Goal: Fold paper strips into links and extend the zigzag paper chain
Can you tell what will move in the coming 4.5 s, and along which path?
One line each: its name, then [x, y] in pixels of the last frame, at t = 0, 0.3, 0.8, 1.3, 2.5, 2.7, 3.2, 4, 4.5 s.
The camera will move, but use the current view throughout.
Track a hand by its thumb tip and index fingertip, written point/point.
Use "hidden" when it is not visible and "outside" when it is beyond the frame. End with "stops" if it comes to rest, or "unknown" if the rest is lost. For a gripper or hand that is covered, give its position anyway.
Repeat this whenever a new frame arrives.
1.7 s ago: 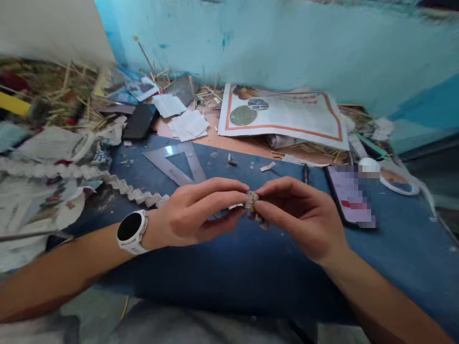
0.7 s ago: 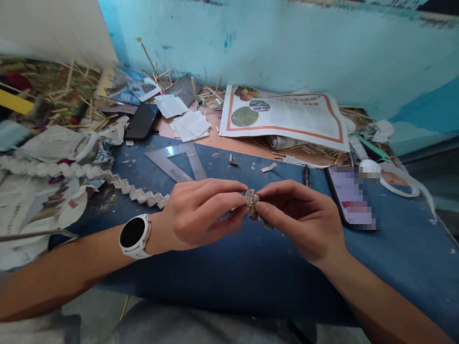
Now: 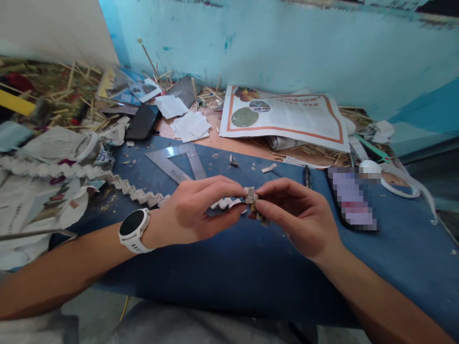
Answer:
short zigzag paper chain: [253, 202] [254, 202] [246, 192] [256, 194] [253, 196] [253, 196] [254, 208] [246, 192] [244, 188]
left hand: [241, 206]/[251, 204] [244, 206]/[252, 203] [245, 201]/[254, 185] [249, 201]/[247, 198] [241, 203]/[236, 208] [240, 206]/[234, 211] [241, 215]/[237, 217] [236, 199]/[230, 200] [241, 198]/[240, 189]
right hand: [253, 202]/[252, 196] [252, 203]/[254, 196] [242, 199]/[246, 197] [249, 192]/[251, 186] [244, 202]/[253, 192] [242, 202]/[253, 193] [241, 216]/[249, 204] [248, 188]/[247, 183] [248, 184]/[246, 179]

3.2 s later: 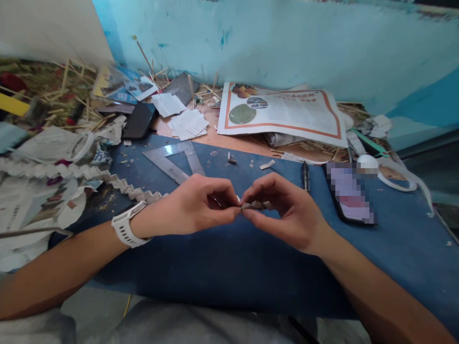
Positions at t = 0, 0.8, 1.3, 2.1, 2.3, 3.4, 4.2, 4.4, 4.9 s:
short zigzag paper chain: [252, 204] [245, 189] [242, 184] [241, 186] [240, 186] [235, 179] [233, 181] stops
left hand: [240, 211]/[235, 213] [234, 196]/[228, 197] [239, 195]/[238, 186] [240, 193]/[239, 189] [239, 193]/[241, 189] [224, 177]/[231, 178] [220, 177]/[230, 178] [220, 179]/[232, 178] [221, 181]/[231, 184]
right hand: [239, 213]/[248, 201] [246, 185]/[245, 180] [245, 181]/[244, 176] [241, 186]/[247, 184] [241, 186]/[248, 185] [240, 180]/[241, 182] [239, 182]/[239, 183] [238, 181]/[239, 182] [239, 184]/[237, 186]

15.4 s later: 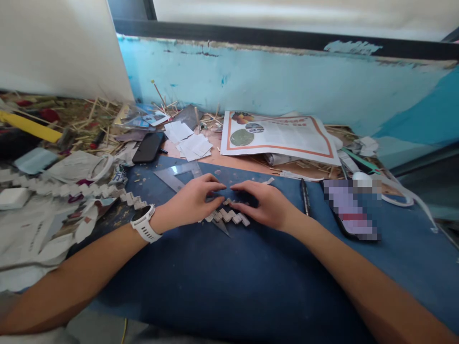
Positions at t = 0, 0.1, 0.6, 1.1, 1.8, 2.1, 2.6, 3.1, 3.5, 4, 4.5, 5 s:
short zigzag paper chain: [227, 202] [230, 201] [231, 197] [240, 194] [244, 198] [245, 198] [252, 191] [252, 194] [247, 191] [246, 191] [245, 190] [246, 197]
left hand: [224, 198]/[230, 192] [224, 204]/[230, 201] [225, 201]/[230, 200] [228, 194]/[227, 198] [229, 199]/[230, 203] [229, 199]/[228, 205] [228, 193]/[234, 197] [236, 188]/[233, 180] [231, 191]/[236, 189] [233, 197]/[239, 196] [240, 197]/[245, 190] [247, 204]/[248, 194]
right hand: [233, 203]/[228, 190] [234, 207]/[226, 194] [236, 198]/[224, 188] [229, 200]/[228, 192] [234, 204]/[232, 198] [233, 206]/[232, 198] [238, 200]/[239, 189] [244, 197]/[240, 191] [250, 196]/[242, 194] [249, 196]/[240, 195] [253, 198]/[246, 192] [254, 210]/[247, 198]

